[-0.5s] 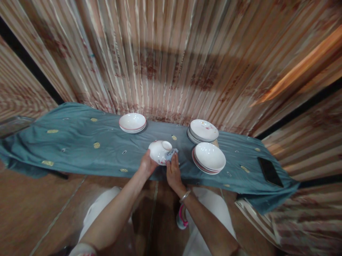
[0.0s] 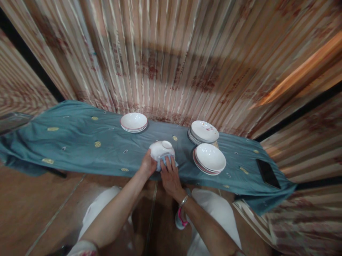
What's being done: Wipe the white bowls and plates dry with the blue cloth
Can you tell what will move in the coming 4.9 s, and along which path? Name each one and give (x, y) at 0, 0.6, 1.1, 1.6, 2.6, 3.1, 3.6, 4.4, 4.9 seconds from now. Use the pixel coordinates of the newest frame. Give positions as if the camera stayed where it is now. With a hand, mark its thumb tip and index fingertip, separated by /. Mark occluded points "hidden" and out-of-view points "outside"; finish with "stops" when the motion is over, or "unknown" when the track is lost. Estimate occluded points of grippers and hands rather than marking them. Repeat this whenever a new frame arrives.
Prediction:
light blue cloth: (166, 161) (151, 149) (149, 149) (157, 151) (172, 153) (161, 157) (155, 150) (161, 146) (164, 144)
right hand: (164, 171)/(160, 159) (150, 158)/(147, 156) (148, 145)/(149, 149) unknown

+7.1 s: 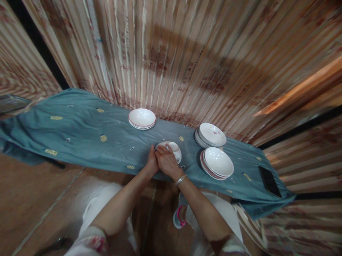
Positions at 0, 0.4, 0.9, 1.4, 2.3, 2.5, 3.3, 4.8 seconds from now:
light blue cloth: hidden hidden hidden (179, 143) (173, 159) (170, 159) (172, 146) (170, 146)
right hand: (157, 155)/(154, 156) (156, 148)/(155, 150) unknown

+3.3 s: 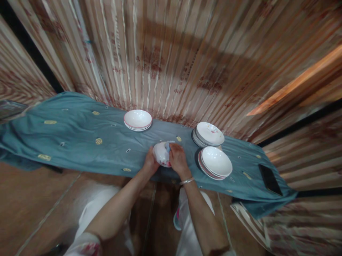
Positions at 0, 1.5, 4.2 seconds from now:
white bowl with red flowers: (164, 154) (168, 148) (166, 143)
light blue cloth: (168, 147) (165, 147) (169, 165)
left hand: (153, 146)/(161, 144) (161, 139)/(163, 150) (168, 151)/(167, 150)
right hand: (171, 151)/(165, 144) (169, 151)/(163, 143) (167, 160)/(164, 158)

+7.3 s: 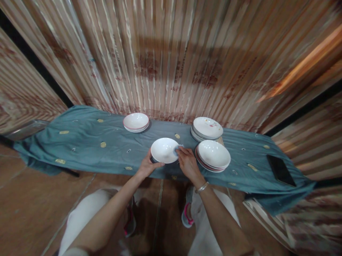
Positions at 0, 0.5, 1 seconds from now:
white bowl with red flowers: (165, 150) (166, 150) (180, 141)
light blue cloth: (177, 149) (182, 164) (201, 162)
left hand: (165, 163)/(157, 147) (164, 163)/(156, 146) (179, 158)/(168, 134)
right hand: (180, 155)/(174, 150) (179, 150)/(178, 156) (200, 146)/(198, 153)

